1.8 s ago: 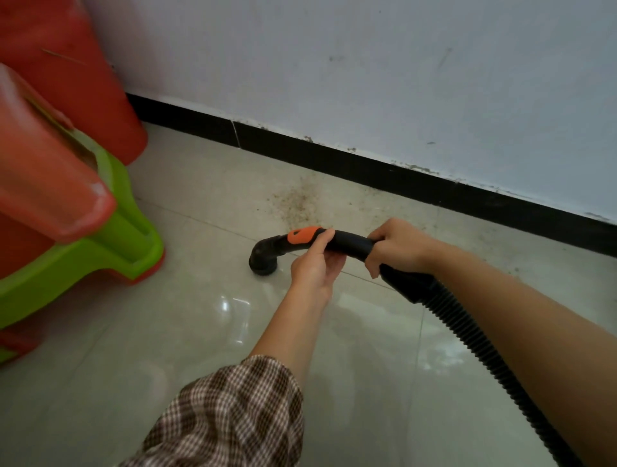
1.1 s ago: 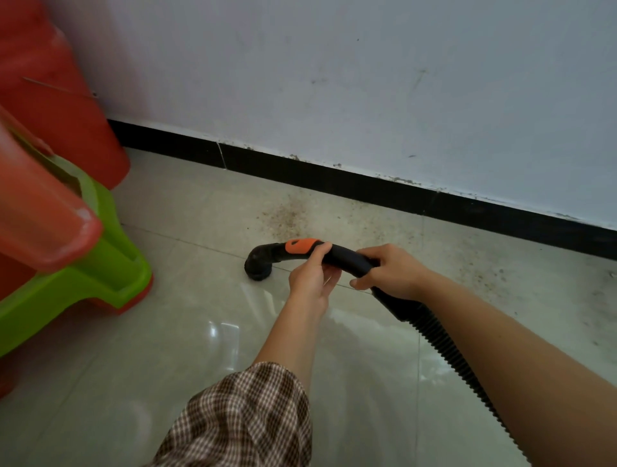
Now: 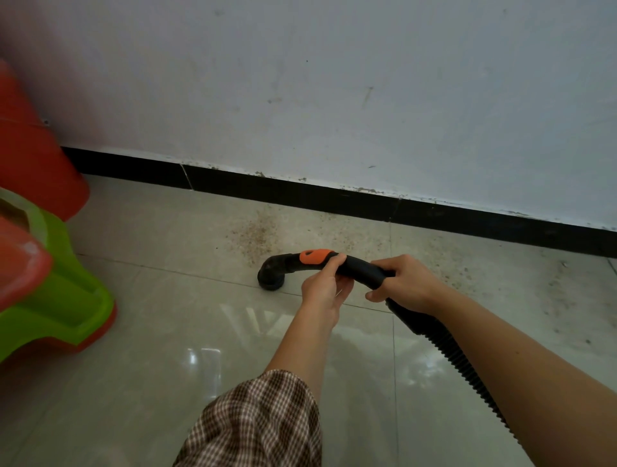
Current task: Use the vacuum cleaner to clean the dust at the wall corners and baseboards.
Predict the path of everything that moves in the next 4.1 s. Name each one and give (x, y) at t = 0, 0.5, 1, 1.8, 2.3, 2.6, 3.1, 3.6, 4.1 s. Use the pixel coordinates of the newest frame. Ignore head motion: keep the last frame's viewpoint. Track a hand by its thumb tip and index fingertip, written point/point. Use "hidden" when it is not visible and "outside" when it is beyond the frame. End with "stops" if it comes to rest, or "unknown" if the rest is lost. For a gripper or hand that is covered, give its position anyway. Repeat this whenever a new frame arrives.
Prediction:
black and orange vacuum wand with brush nozzle and hose: (361, 271) (338, 264) (309, 256) (283, 253) (300, 254) (296, 247) (291, 239) (317, 251) (338, 256)
left hand: (347, 258)/(342, 263) (324, 252)/(321, 258) (295, 242)/(293, 247) (269, 239)/(266, 246) (287, 242)/(279, 250) (284, 235)/(280, 240) (280, 229)/(276, 236) (306, 239)/(299, 245) (326, 244)/(320, 249)
right hand: (365, 294)/(361, 280) (339, 287)/(336, 270) (309, 276)/(306, 262) (283, 272)/(280, 259) (304, 275)/(298, 263) (295, 260)/(294, 255) (297, 252)/(297, 246) (323, 266)/(325, 259) (345, 270)/(343, 264)

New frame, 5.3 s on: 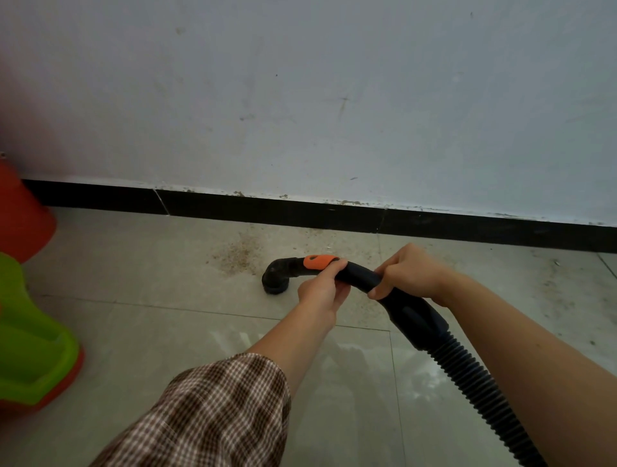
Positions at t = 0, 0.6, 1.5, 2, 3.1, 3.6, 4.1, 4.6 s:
black and orange vacuum wand with brush nozzle and hose: (360, 276) (337, 269) (297, 265) (272, 262) (285, 259) (301, 260) (316, 260) (338, 262)
left hand: (348, 263)/(337, 270) (325, 255)/(316, 264) (284, 252)/(279, 259) (261, 247)/(256, 254) (274, 245)/(271, 252) (289, 245)/(282, 254) (306, 246)/(299, 254) (328, 247)/(321, 255)
right hand: (370, 293)/(371, 286) (348, 284)/(343, 277) (304, 280)/(299, 270) (276, 276)/(272, 266) (287, 275)/(283, 266) (304, 275)/(300, 266) (321, 276)/(316, 267) (344, 278)/(339, 270)

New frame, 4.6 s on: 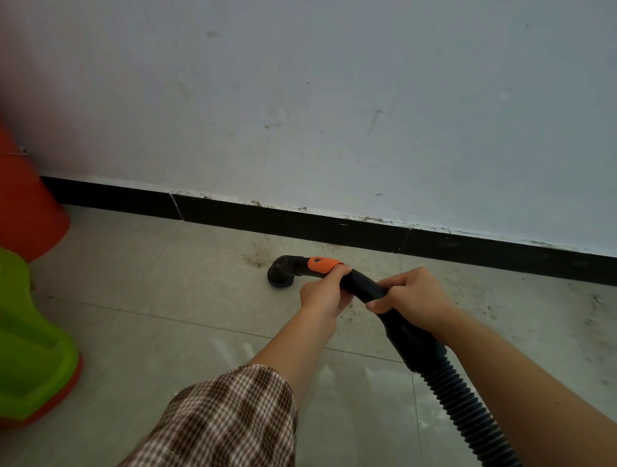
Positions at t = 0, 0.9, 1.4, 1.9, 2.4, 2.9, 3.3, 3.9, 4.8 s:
black and orange vacuum wand with brush nozzle and hose: (362, 286) (343, 281) (306, 275) (270, 269) (262, 265) (275, 265) (290, 268) (321, 271) (330, 270)
left hand: (350, 268)/(341, 275) (333, 264)/(325, 272) (296, 259)/(293, 265) (260, 251)/(261, 257) (252, 249)/(257, 251) (264, 249)/(270, 250) (279, 251)/(285, 253) (311, 253)/(316, 258) (320, 250)/(319, 255)
right hand: (370, 306)/(364, 296) (348, 301)/(343, 289) (306, 291)/(305, 280) (266, 284)/(271, 276) (257, 278)/(268, 274) (272, 280)/(280, 274) (288, 282)/(296, 277) (317, 288)/(325, 286) (325, 285)/(327, 272)

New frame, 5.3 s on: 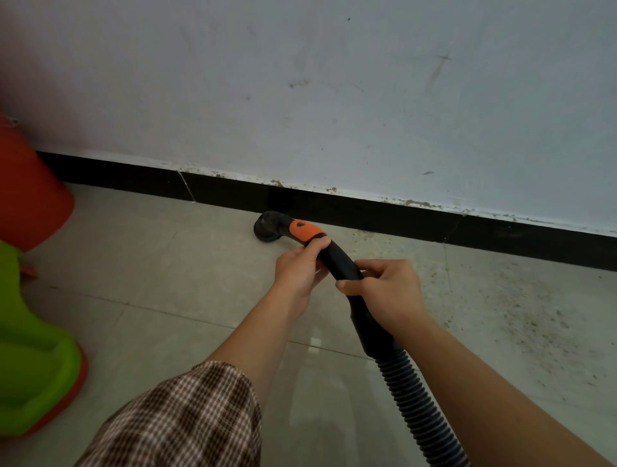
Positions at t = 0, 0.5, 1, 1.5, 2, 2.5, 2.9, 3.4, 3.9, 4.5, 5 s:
black and orange vacuum wand with brush nozzle and hose: (340, 264) (352, 267) (378, 277) (400, 282) (452, 300) (492, 345) (544, 398) (606, 460) outside outside outside
left hand: (326, 238)/(325, 244) (338, 242)/(335, 249) (363, 251)/(359, 259) (384, 257)/(381, 265) (432, 272)/(423, 281) (469, 313)/(456, 318) (518, 363)/(504, 368) (570, 410)/(555, 416) outside outside outside
right hand: (335, 282)/(342, 269) (347, 286)/(353, 272) (378, 299)/(380, 281) (403, 306)/(405, 285) (461, 329)/(461, 311) (505, 382)/(500, 364) (571, 446)/(550, 410) outside outside outside outside

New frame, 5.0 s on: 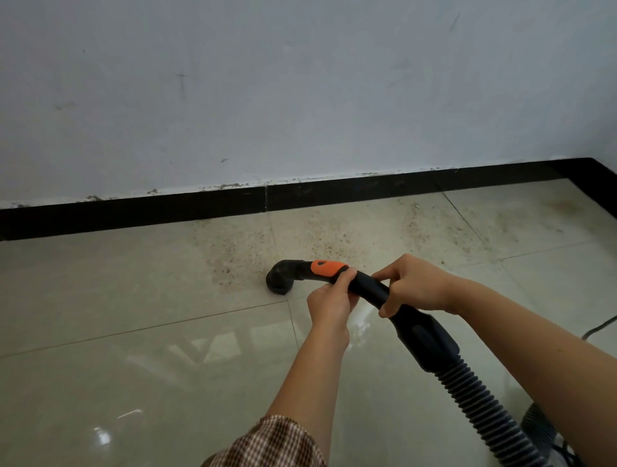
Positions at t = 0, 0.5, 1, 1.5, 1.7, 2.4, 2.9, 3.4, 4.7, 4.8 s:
black and orange vacuum wand with brush nozzle and hose: (369, 288) (361, 279) (344, 280) (324, 279) (317, 279) (291, 268) (287, 264) (308, 266) (363, 270) (366, 270)
left hand: (355, 272)/(354, 277) (347, 268)/(344, 269) (329, 266)/(325, 270) (309, 266)/(306, 269) (301, 266)/(298, 269) (276, 255)/(274, 258) (273, 251)/(270, 252) (293, 253)/(291, 255) (349, 256)/(345, 259) (352, 256)/(350, 259)
right hand: (383, 311)/(363, 293) (379, 301)/(356, 282) (362, 301)/(339, 281) (340, 298)/(318, 278) (332, 297)/(312, 277) (300, 286)/(287, 262) (294, 282)/(285, 255) (317, 284)/(305, 259) (374, 291)/(360, 265) (377, 292)/(363, 267)

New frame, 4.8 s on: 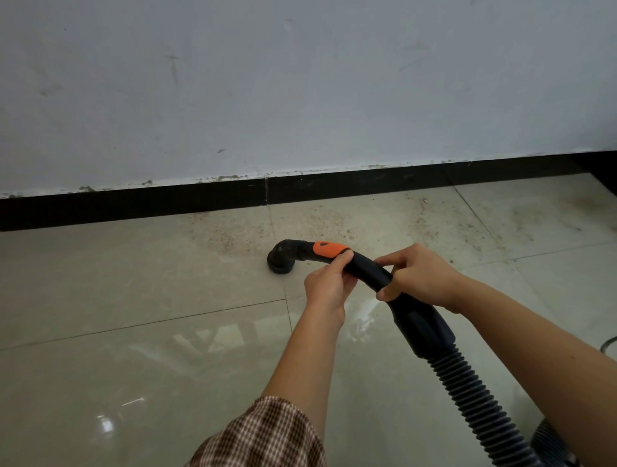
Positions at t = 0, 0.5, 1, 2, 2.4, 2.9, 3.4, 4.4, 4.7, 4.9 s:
black and orange vacuum wand with brush nozzle and hose: (368, 272) (366, 267) (334, 257) (279, 255) (279, 254) (269, 245) (252, 239) (228, 241) (238, 242) (248, 243)
left hand: (354, 255)/(351, 258) (351, 250)/(347, 254) (318, 241)/(316, 245) (269, 239)/(262, 244) (267, 236)/(255, 244) (254, 229)/(248, 236) (238, 222)/(234, 231) (213, 225)/(220, 227) (222, 225)/(230, 229) (232, 224)/(241, 228)
right hand: (379, 296)/(365, 268) (375, 289)/(364, 264) (343, 278)/(329, 254) (285, 275)/(277, 250) (282, 271)/(275, 251) (276, 263)/(268, 249) (255, 258)/(251, 238) (223, 261)/(229, 247) (235, 261)/(241, 249) (242, 261)/(250, 249)

